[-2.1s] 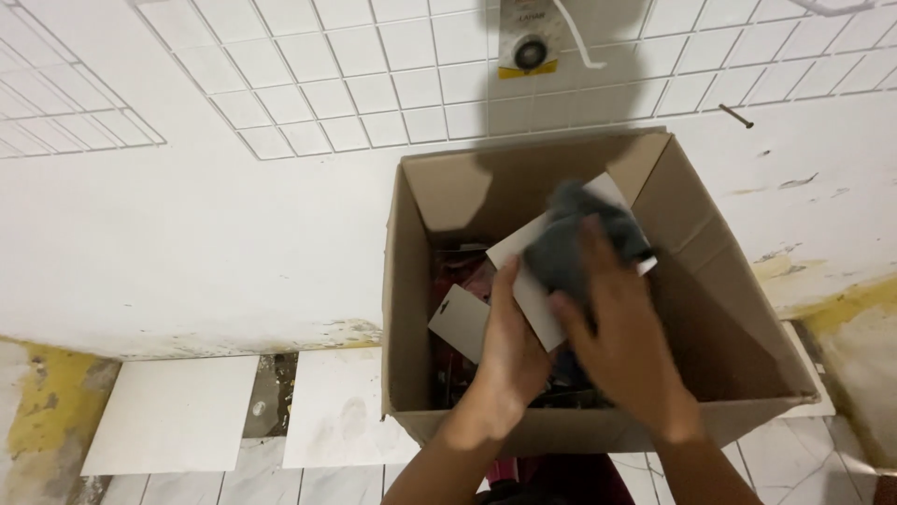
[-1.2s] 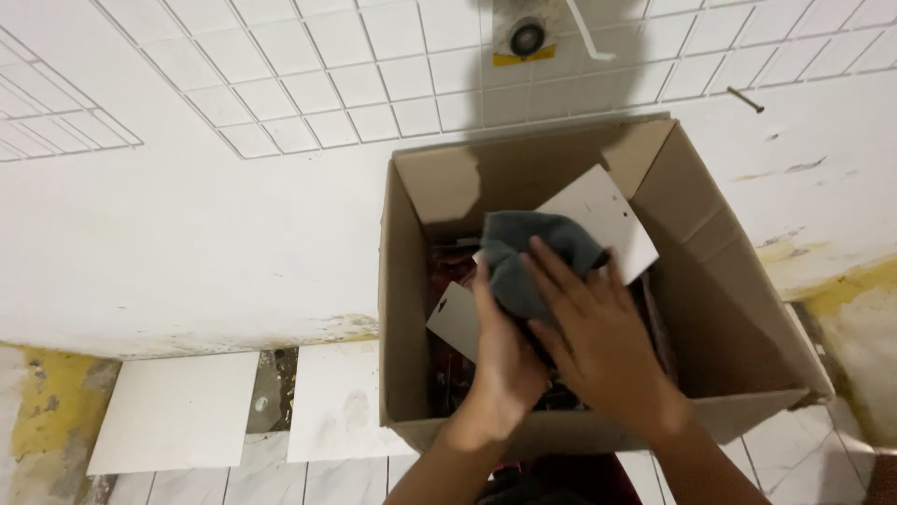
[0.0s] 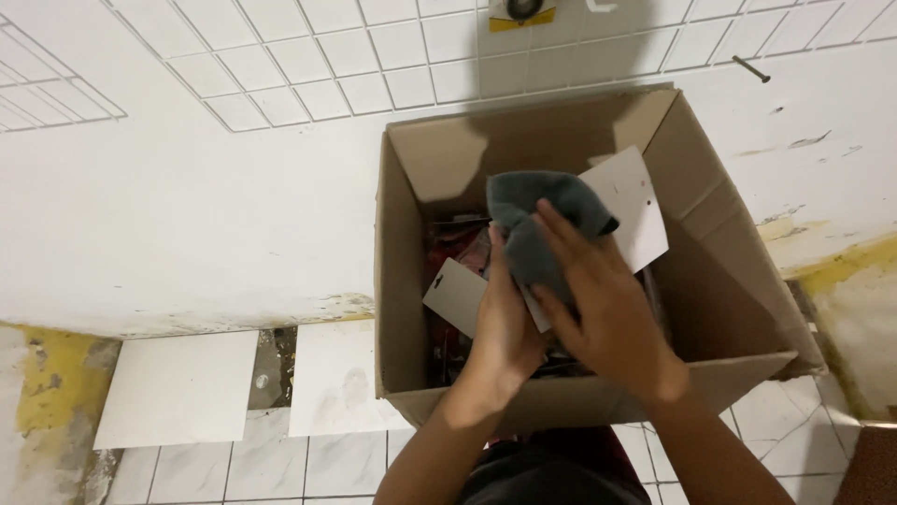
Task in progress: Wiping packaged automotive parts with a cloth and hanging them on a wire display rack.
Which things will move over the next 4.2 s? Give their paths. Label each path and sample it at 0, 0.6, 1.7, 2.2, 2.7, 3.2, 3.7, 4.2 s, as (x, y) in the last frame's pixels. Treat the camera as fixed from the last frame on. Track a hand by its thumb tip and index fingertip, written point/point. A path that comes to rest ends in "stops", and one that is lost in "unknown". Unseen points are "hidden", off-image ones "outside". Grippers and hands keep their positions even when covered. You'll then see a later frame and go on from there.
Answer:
gray and yellow cloth: (547, 231) (628, 195) (540, 236) (570, 223) (604, 198) (625, 198) (596, 209) (555, 234)
carded pack of black ring seals: (577, 238) (583, 245) (564, 236) (577, 241) (574, 238) (575, 237) (547, 223) (533, 210)
left hand: (492, 239)/(545, 228) (497, 199)/(551, 210) (484, 223)/(531, 219) (487, 225)/(529, 216) (483, 234)/(534, 221) (481, 201)/(524, 213) (442, 201)/(501, 212) (428, 205)/(489, 210)
right hand: (543, 284)/(548, 213) (596, 241)/(621, 190) (540, 281)/(544, 213) (562, 263)/(574, 199) (578, 248)/(603, 188) (597, 239)/(615, 184) (564, 251)/(586, 189) (545, 284)/(552, 240)

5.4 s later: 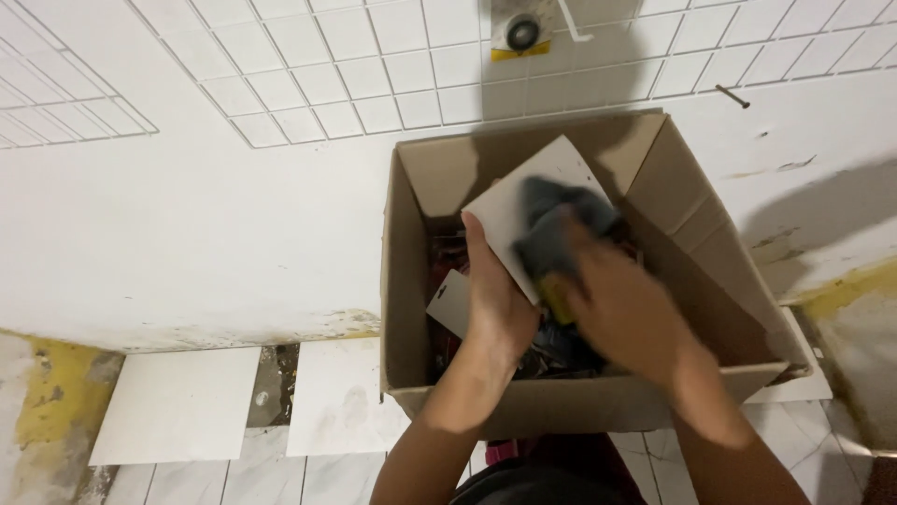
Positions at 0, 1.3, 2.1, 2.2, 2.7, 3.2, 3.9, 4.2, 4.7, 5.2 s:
gray and yellow cloth: (561, 238) (540, 221) (541, 233) (539, 232) (561, 197) (565, 185) (556, 196) (530, 210) (544, 237) (556, 237)
carded pack of black ring seals: (547, 219) (535, 208) (547, 208) (550, 207) (560, 211) (550, 204) (550, 209) (547, 203) (550, 237) (565, 249)
left hand: (460, 219)/(516, 199) (453, 203)/(512, 189) (465, 215)/(512, 189) (465, 214)/(524, 197) (480, 209)/(528, 183) (471, 191)/(526, 160) (469, 201)/(527, 178) (509, 206)/(538, 195) (534, 239)/(537, 214) (486, 248)/(540, 231)
right hand: (556, 283)/(564, 217) (533, 266)/(538, 201) (541, 295)/(541, 221) (541, 294)/(539, 214) (545, 239)/(557, 159) (540, 219)/(544, 155) (532, 233)/(540, 170) (523, 282)/(519, 206) (538, 292)/(540, 225) (539, 295)/(548, 224)

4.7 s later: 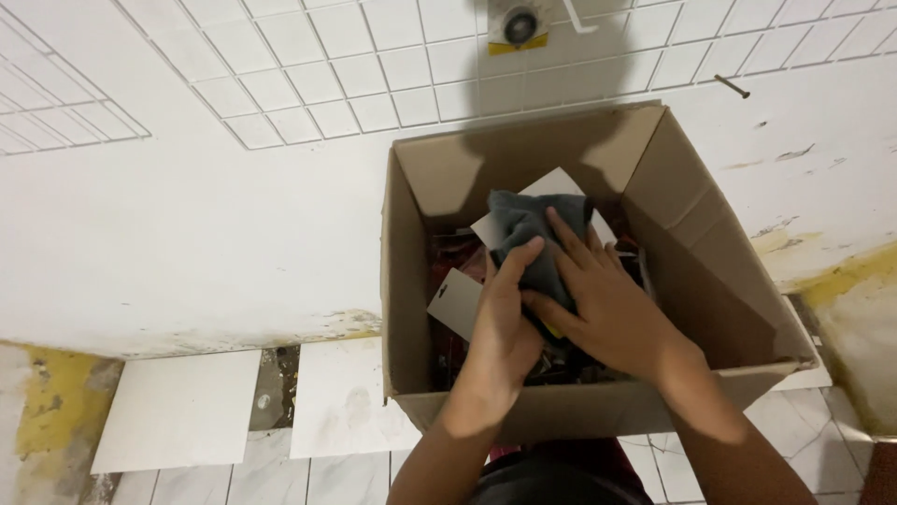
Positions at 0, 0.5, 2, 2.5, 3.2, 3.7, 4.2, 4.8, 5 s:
gray and yellow cloth: (538, 245) (550, 245) (552, 186) (570, 186) (545, 204) (547, 224) (559, 195) (608, 163) (614, 151)
carded pack of black ring seals: (544, 245) (560, 256) (547, 210) (552, 218) (540, 248) (540, 241) (553, 194) (568, 209) (578, 184)
left hand: (528, 248)/(531, 222) (481, 257)/(534, 239) (485, 158)/(537, 168) (469, 184)/(540, 175) (463, 210)/(514, 227) (467, 205)/(522, 218) (484, 169)/(546, 180) (535, 185)/(559, 200) (563, 174)/(555, 175)
right hand: (533, 300)/(535, 233) (535, 302)/(542, 232) (527, 191)/(556, 165) (541, 231)/(562, 160) (516, 237)/(524, 173) (523, 265)/(534, 195) (542, 246)/(565, 168) (587, 166)/(610, 165) (599, 129)/(625, 146)

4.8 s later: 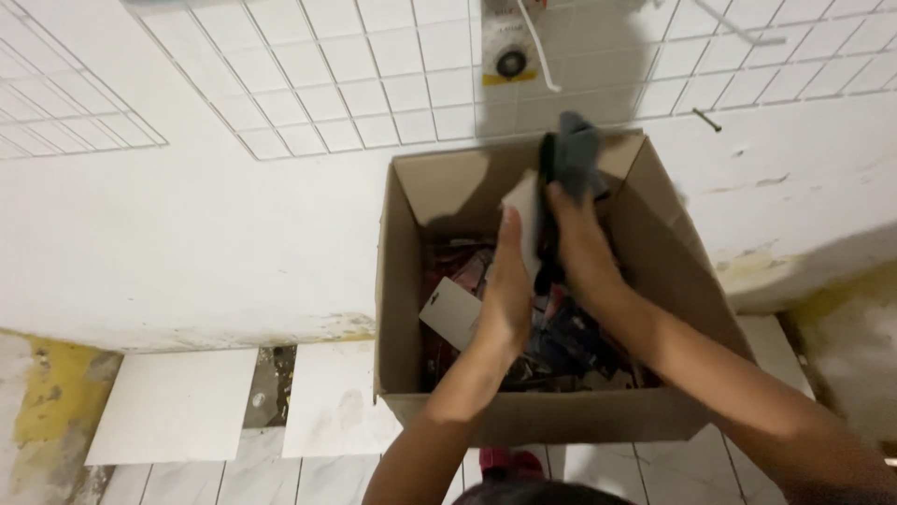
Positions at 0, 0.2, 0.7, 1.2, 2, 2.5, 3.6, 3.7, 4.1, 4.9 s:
gray and yellow cloth: (570, 182) (573, 172) (525, 194) (554, 180) (572, 199) (575, 206) (576, 220) (581, 226) (634, 193) (526, 186)
carded pack of black ring seals: (534, 222) (539, 200) (502, 201) (517, 221) (542, 222) (548, 231) (520, 203) (514, 200) (511, 202) (525, 216)
left hand: (502, 199)/(530, 213) (521, 192)/(523, 191) (490, 196)/(499, 165) (495, 194)/(507, 187) (531, 216)/(537, 175) (546, 237)/(546, 186) (548, 258)/(546, 202) (531, 248)/(504, 188) (494, 244)/(460, 218) (486, 232)/(486, 221)
right hand: (547, 185)/(576, 183) (554, 154)/(587, 167) (511, 210)/(530, 196) (534, 184)/(564, 180) (543, 212)/(551, 214) (574, 206)/(564, 208) (573, 277)/(555, 226) (567, 252)/(566, 228) (590, 220)/(613, 206) (511, 224)/(514, 138)

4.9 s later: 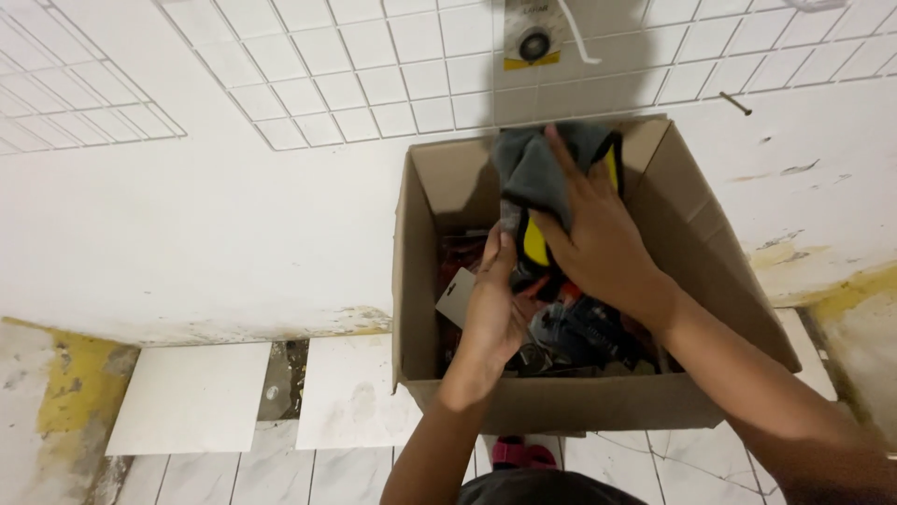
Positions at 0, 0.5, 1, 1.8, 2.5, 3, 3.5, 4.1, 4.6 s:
gray and yellow cloth: (554, 182) (562, 172) (522, 209) (565, 185) (540, 213) (548, 225) (548, 215) (520, 244) (552, 211)
carded pack of black ring seals: (549, 213) (556, 211) (531, 208) (536, 186) (531, 179) (540, 191) (551, 185) (496, 169) (503, 174)
left hand: (510, 230)/(508, 218) (510, 228)/(502, 213) (499, 229)/(492, 214) (487, 210)/(485, 188) (482, 209)/(484, 186) (487, 216)/(488, 200) (505, 233)/(508, 196) (479, 222)/(470, 188) (476, 222)/(471, 194)
right hand: (537, 222)/(541, 132) (543, 225)/(550, 163) (523, 260)/(515, 183) (554, 245)/(553, 184) (538, 259)/(530, 197) (566, 251)/(552, 204) (545, 259)/(535, 168) (512, 288)/(514, 235) (553, 244)/(548, 195)

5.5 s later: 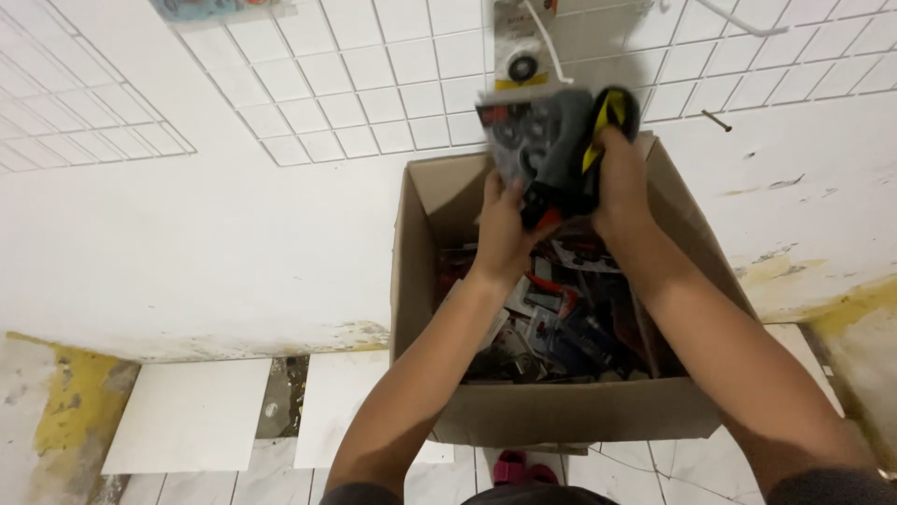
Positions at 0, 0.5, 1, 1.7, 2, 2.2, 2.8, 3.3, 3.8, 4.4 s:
gray and yellow cloth: (586, 147) (592, 170) (521, 186) (537, 174) (564, 150) (504, 225) (548, 194) (518, 236) (508, 240) (525, 190)
carded pack of black ring seals: (533, 161) (535, 182) (545, 187) (537, 188) (553, 204) (507, 186) (507, 189) (521, 196) (522, 204) (531, 225)
left hand: (518, 172)/(504, 152) (510, 199)/(505, 180) (513, 203)/(514, 180) (527, 216)/(512, 172) (519, 233)/(498, 192) (500, 248)/(477, 197) (484, 235)/(478, 196) (492, 248)/(479, 210) (496, 238)/(477, 196) (501, 255)/(486, 212)
right hand: (598, 130)/(603, 132) (596, 150)/(596, 156) (531, 213)/(522, 163) (539, 210)/(534, 154) (554, 190)/(562, 122) (534, 248)/(500, 188) (552, 238)/(541, 187) (517, 295)/(490, 232) (500, 296)/(476, 227) (527, 215)/(504, 172)

